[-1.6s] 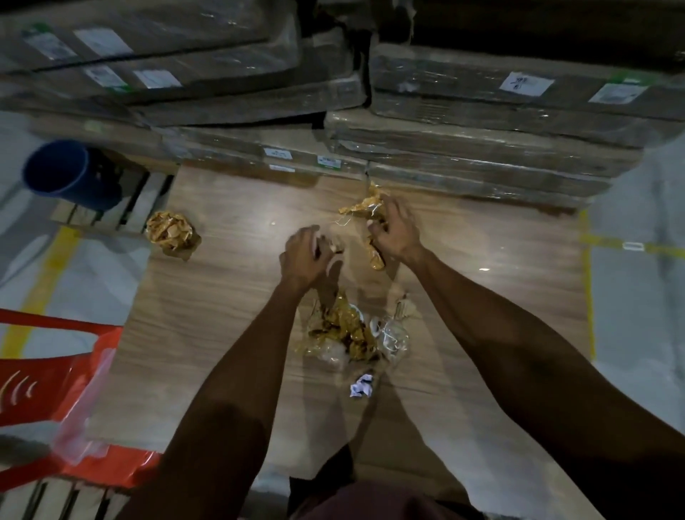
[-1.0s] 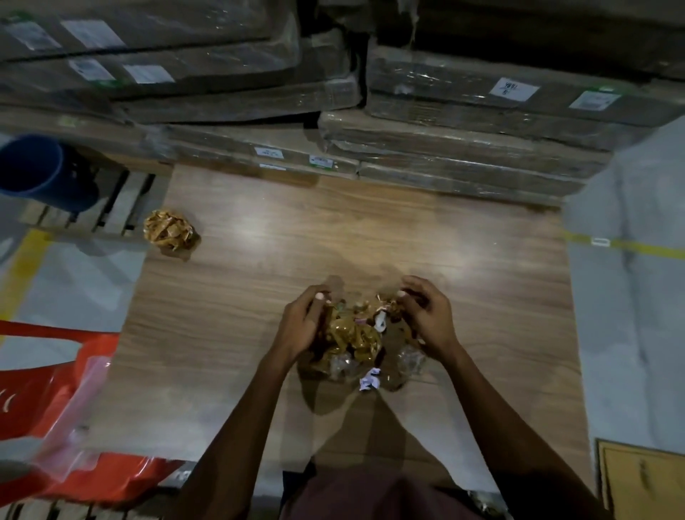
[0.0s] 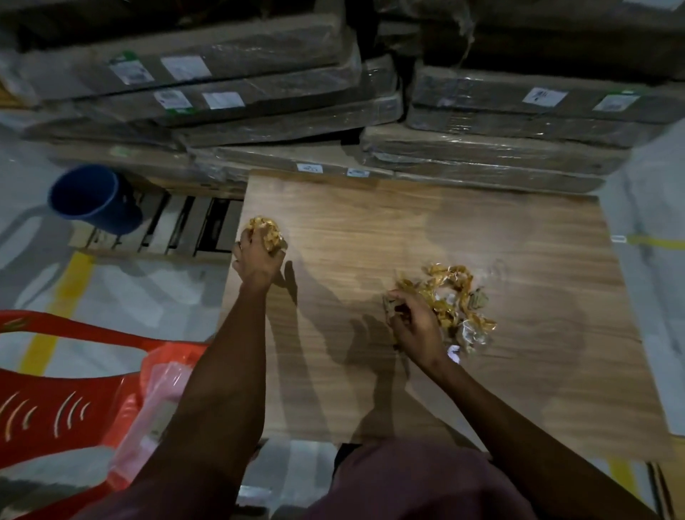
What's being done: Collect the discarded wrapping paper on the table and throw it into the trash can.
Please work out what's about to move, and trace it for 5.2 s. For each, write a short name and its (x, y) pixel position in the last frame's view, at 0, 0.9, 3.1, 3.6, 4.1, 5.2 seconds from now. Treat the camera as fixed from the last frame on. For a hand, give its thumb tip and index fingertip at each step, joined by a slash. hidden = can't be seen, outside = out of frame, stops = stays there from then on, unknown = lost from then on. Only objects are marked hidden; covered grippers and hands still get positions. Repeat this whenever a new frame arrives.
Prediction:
bunch of crumpled brown and clear wrapping: (444, 300) (458, 299) hidden hidden (498, 315) (524, 316)
crumpled brown wrapping ball: (264, 233) (407, 325) hidden hidden hidden hidden
left hand: (283, 253)/(264, 233) (402, 333)/(389, 311) unknown
right hand: (397, 315)/(391, 296) (474, 336)/(470, 316) unknown

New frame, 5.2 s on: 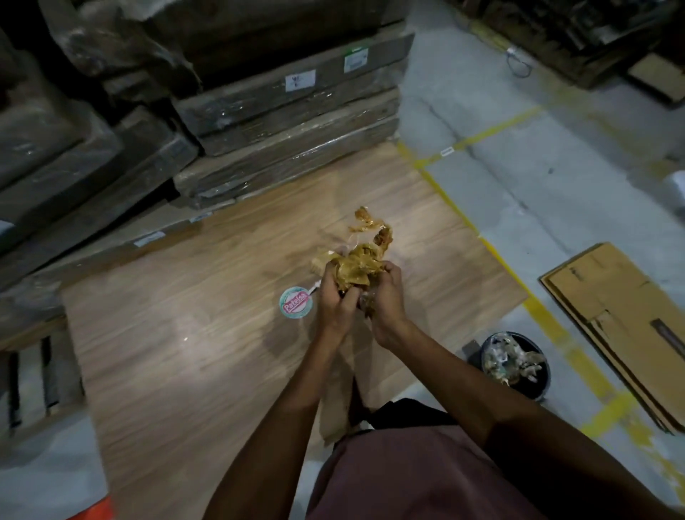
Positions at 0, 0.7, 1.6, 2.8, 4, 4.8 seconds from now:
bunch of crumpled brown and clear wrapping: (359, 266) (542, 291) (548, 350) (525, 370) stops
crumpled white paper with small scraps: hidden (377, 307) hidden hidden (340, 294) (339, 296)
left hand: (356, 288)/(351, 259) (543, 314)/(534, 290) (552, 360)/(530, 348) (548, 352)/(548, 348) (347, 305)/(309, 287) (338, 307)/(328, 300)
right hand: (375, 273)/(370, 264) (552, 306)/(538, 292) (563, 362)/(555, 359) (576, 363)/(577, 357) (348, 318)/(349, 268) (348, 312)/(336, 285)

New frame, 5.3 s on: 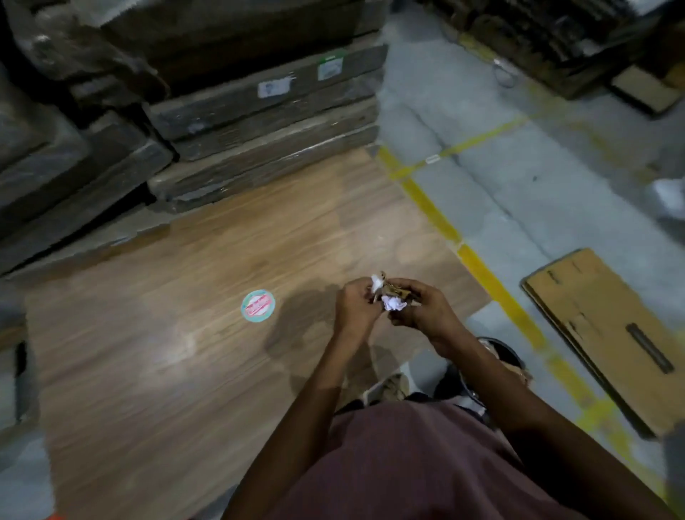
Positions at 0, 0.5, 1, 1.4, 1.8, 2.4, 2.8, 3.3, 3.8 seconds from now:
crumpled white paper with small scraps: (392, 299) (531, 313) (599, 349) (552, 362) (516, 366) (525, 360) hidden hidden hidden
left hand: (388, 297)/(382, 300) (520, 312)/(523, 309) (594, 354)/(584, 348) (543, 361)/(541, 361) (516, 372)/(510, 367) (513, 366)/(518, 364) (509, 358)/(513, 349) (424, 327)/(421, 313) (360, 413)/(346, 398)
right hand: (393, 313)/(387, 288) (526, 328)/(529, 303) (596, 362)/(598, 349) (548, 376)/(549, 362) (512, 372)/(517, 366) (511, 383)/(524, 370) (542, 366)/(550, 357) (448, 311)/(443, 303) (370, 343)/(359, 341)

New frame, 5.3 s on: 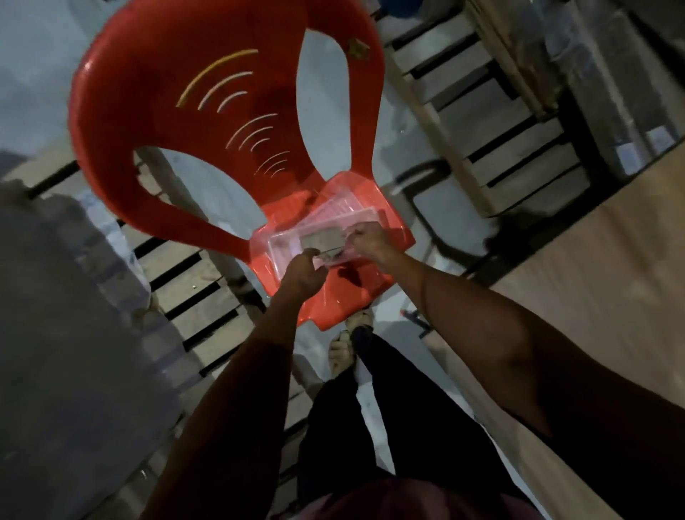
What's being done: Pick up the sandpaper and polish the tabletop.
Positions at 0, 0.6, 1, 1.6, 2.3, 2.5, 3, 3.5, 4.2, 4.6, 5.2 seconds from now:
gray-brown sandpaper piece: (323, 240) (321, 244) (319, 233) (505, 380) outside outside outside (678, 265) outside outside outside
left hand: (325, 270)/(317, 255) (320, 259)/(312, 251) (317, 260)/(322, 257) (490, 423)/(492, 391) outside outside outside outside outside outside outside
right hand: (350, 241)/(344, 239) (337, 244)/(336, 247) (336, 256)/(339, 238) (521, 433)/(516, 431) outside outside outside outside outside outside outside

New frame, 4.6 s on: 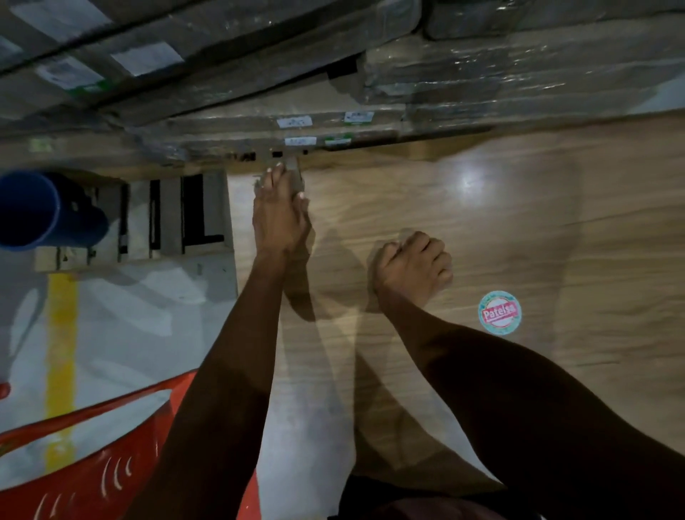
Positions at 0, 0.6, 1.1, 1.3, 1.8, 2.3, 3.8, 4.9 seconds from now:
gray-brown sandpaper piece: (281, 180) (251, 176) (255, 193) (298, 211) (265, 217) (263, 227) (311, 314) (273, 320)
left hand: (298, 195)/(290, 176) (268, 186)/(247, 162) (276, 202)/(251, 181) (314, 230)/(300, 200) (285, 232)/(262, 206) (284, 243)/(261, 218) (323, 340)/(313, 303) (302, 338)/(278, 312)
right hand: (397, 247)/(416, 250) (398, 244)/(416, 249) (397, 245)/(416, 250) (397, 245)/(415, 250) (398, 243)/(416, 248) (398, 243)/(417, 247) (388, 257)/(405, 253) (362, 367)/(379, 336)

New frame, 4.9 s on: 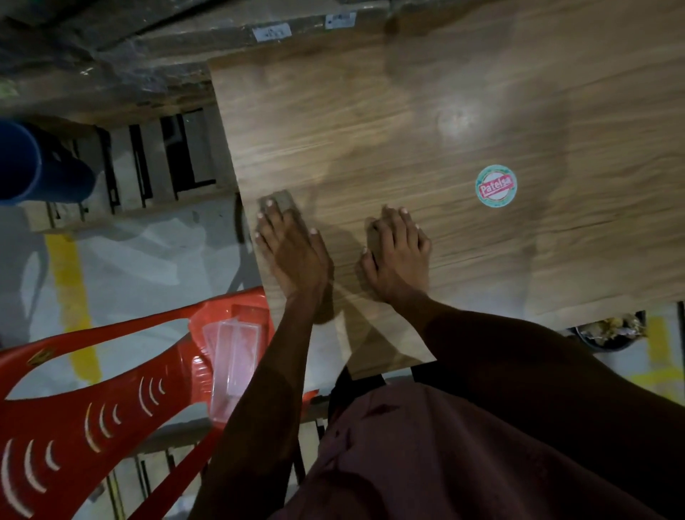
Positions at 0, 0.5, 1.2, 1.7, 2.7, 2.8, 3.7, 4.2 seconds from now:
gray-brown sandpaper piece: (278, 214) (315, 225) (301, 288) (306, 325) (329, 371) (333, 376) (367, 352) (362, 336)
left hand: (309, 230)/(283, 208) (339, 248)/(319, 216) (330, 302)/(304, 279) (338, 337)/(306, 315) (350, 384)/(319, 349) (328, 386)/(295, 355) (305, 382)/(307, 350) (316, 334)/(306, 299)
right hand: (368, 253)/(382, 224) (369, 254)/(382, 225) (367, 251)/(379, 222) (381, 252)/(380, 231) (387, 353)/(384, 322) (371, 375)/(361, 342) (362, 378)/(367, 341) (349, 359)/(359, 323)

